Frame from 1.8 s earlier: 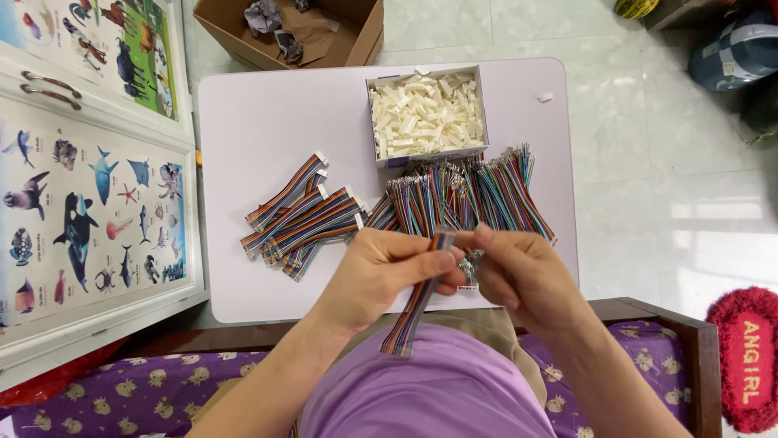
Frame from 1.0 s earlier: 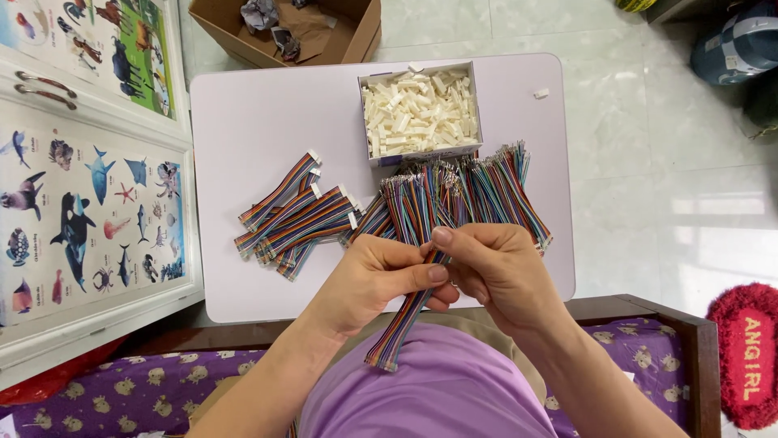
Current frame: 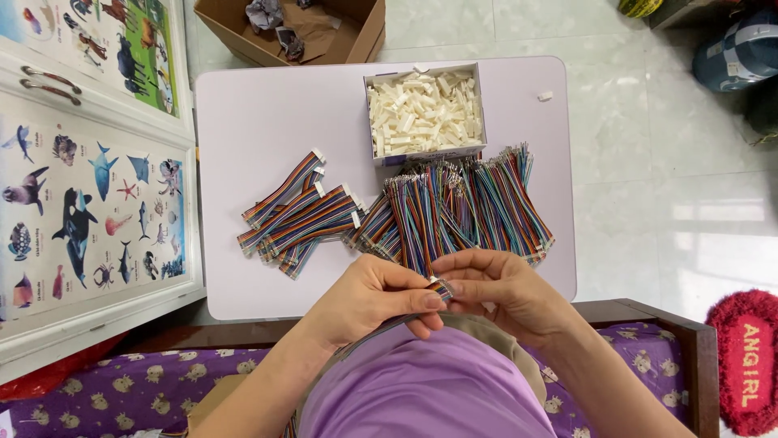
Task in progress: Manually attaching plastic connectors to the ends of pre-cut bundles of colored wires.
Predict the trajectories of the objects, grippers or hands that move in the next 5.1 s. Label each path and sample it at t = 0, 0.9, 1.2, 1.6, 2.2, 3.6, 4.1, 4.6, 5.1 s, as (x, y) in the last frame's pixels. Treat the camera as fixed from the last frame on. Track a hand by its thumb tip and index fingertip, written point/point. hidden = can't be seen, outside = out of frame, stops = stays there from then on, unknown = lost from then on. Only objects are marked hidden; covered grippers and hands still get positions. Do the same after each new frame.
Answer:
rainbow ribbon cable: (389, 321) (377, 316) (377, 315) (374, 315) (375, 318) (374, 317) (372, 320) (376, 316) (382, 313)
left hand: (433, 298)/(441, 301) (428, 301)/(429, 315) (429, 300)/(427, 312) (430, 298)/(428, 311) (431, 306)/(431, 317) (430, 307)/(429, 314) (433, 303)/(435, 305) stops
right hand: (456, 285)/(438, 267) (459, 287)/(439, 276) (459, 285)/(440, 275) (458, 287)/(438, 275) (462, 293)/(441, 280) (453, 303)/(439, 288) (448, 294)/(440, 280) (443, 287)/(441, 279) (443, 291)/(440, 285)

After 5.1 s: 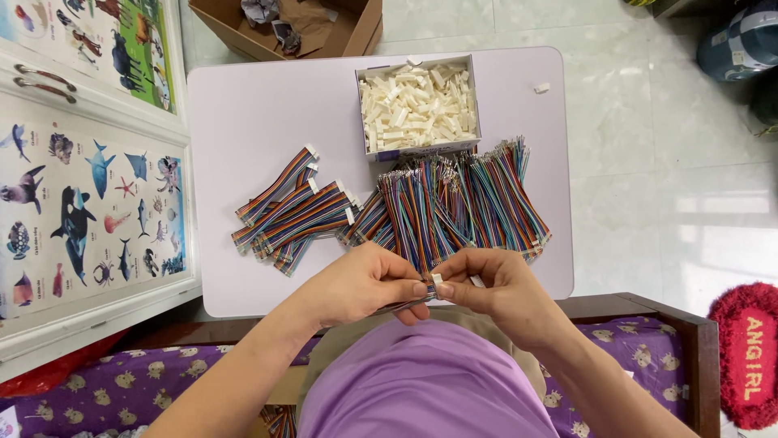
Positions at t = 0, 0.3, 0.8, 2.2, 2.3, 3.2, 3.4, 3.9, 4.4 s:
rainbow ribbon cable: (379, 310) (378, 310) (374, 302) (365, 294) (363, 293) (361, 288) stops
left hand: (423, 286)/(430, 296) (426, 292)/(427, 303) (434, 285)/(431, 296) (418, 278)/(420, 285) (414, 284)/(412, 284) (415, 272)/(409, 280) (417, 268)/(410, 277) (412, 283)/(410, 296) (420, 276)/(418, 290)
right hand: (440, 287)/(437, 281) (442, 290)/(440, 285) (441, 282)/(439, 277) (441, 281)/(436, 275) (438, 285)/(435, 279) (439, 283)/(436, 275) (436, 279)/(433, 274) (434, 277)/(431, 270) (434, 272)/(431, 267)

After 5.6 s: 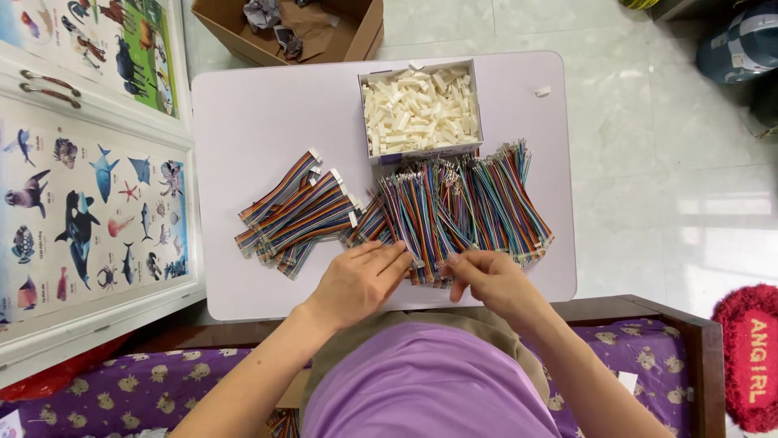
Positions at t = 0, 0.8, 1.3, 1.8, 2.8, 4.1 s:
rainbow ribbon cable: hidden (408, 241) (419, 299) (402, 310) (401, 305) (393, 317)
left hand: (398, 276)/(406, 253) (429, 273)/(443, 270) (439, 266)/(453, 268) (430, 271)/(442, 278) (429, 270)/(441, 277) (432, 296)/(442, 299)
right hand: (452, 258)/(444, 276) (434, 301)/(429, 316) (480, 220)/(451, 247) (442, 233)/(424, 250) (445, 226)/(440, 256) (454, 257)/(446, 250)

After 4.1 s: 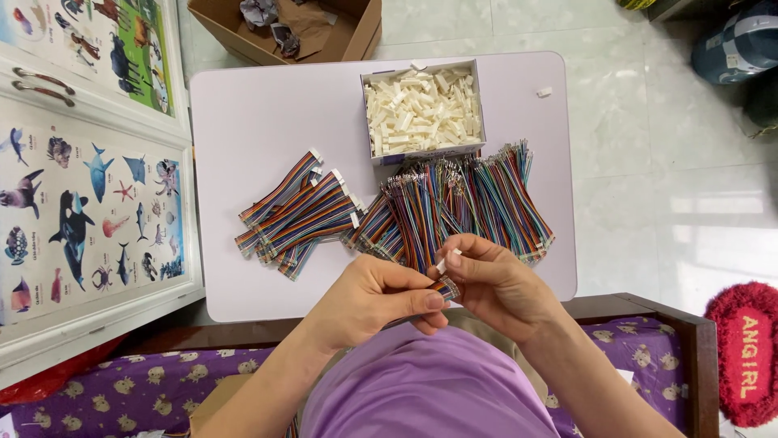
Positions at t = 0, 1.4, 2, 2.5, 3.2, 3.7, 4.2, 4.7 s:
rainbow ribbon cable: (395, 316) (367, 315) (367, 310) (360, 301) (302, 252) (292, 240) stops
white plastic connector: (447, 260) (435, 279) (430, 287) (433, 277) (350, 215) (322, 203) stops
handful of white plastic connectors: hidden hidden hidden hidden hidden hidden (421, 105) (453, 101)
left hand: (434, 296)/(444, 299) (421, 295)/(419, 305) (425, 302)/(415, 315) (425, 291)/(418, 310) (346, 223)/(348, 225) (323, 229)/(318, 216) (441, 290)/(434, 263) (442, 242)/(442, 226)
right hand: (456, 257)/(449, 249) (446, 279)/(431, 267) (431, 292)/(429, 289) (431, 281)/(434, 279) (433, 201)/(431, 195) (384, 131)/(394, 120) (392, 91)/(396, 87) (464, 60)/(453, 63)

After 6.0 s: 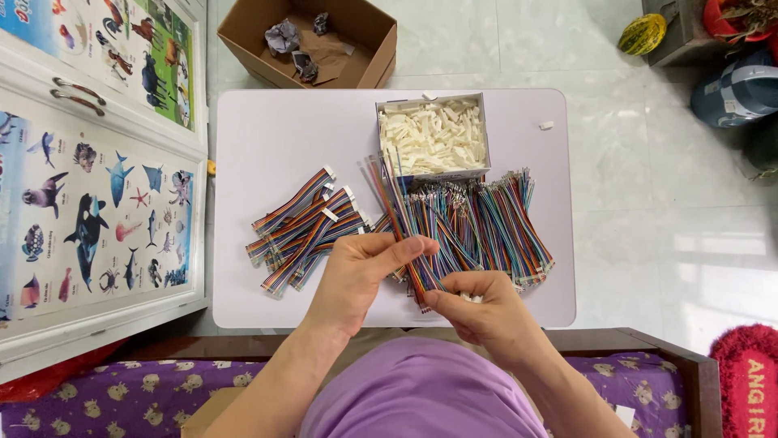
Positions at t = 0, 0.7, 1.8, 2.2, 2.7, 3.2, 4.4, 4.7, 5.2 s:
rainbow ribbon cable: (404, 231) (408, 269) (406, 318) (399, 310) (397, 308) (392, 303) (363, 314) stops
handful of white plastic connectors: (472, 298) (484, 317) (483, 294) (478, 297) (472, 302) (471, 287) (479, 284) stops
white plastic connector: hidden hidden hidden hidden hidden (453, 259) (432, 285) stops
left hand: (417, 242)/(428, 247) (406, 214)/(423, 215) (436, 279)/(446, 282) (429, 267)/(445, 276) (423, 270)/(436, 277) (413, 274)/(427, 280) (411, 295)/(414, 308) stops
right hand: (432, 298)/(427, 310) (445, 312)/(434, 322) (461, 247)/(438, 271) (446, 250)/(429, 258) (447, 249)/(423, 260) (465, 247)/(440, 246) (449, 287)/(434, 280) stops

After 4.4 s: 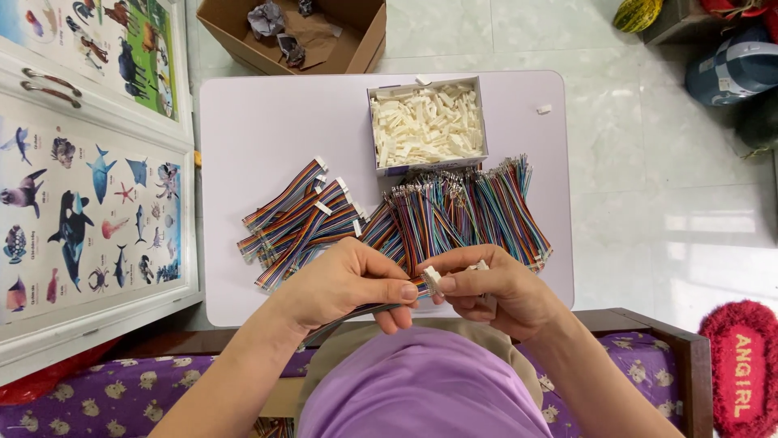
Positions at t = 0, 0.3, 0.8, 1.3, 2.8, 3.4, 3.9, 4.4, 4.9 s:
handful of white plastic connectors: (479, 276) (483, 272) (482, 273) (479, 269) (476, 270) (472, 272) (471, 271) (470, 272) (463, 281)
right hand: (449, 280)/(434, 273) (447, 277)/(430, 270) (448, 280)/(435, 273) (446, 279)/(433, 273) (436, 283)/(429, 277) (436, 287)/(431, 281) (434, 283)/(428, 282) (434, 284)/(430, 282) (422, 294)/(424, 293)

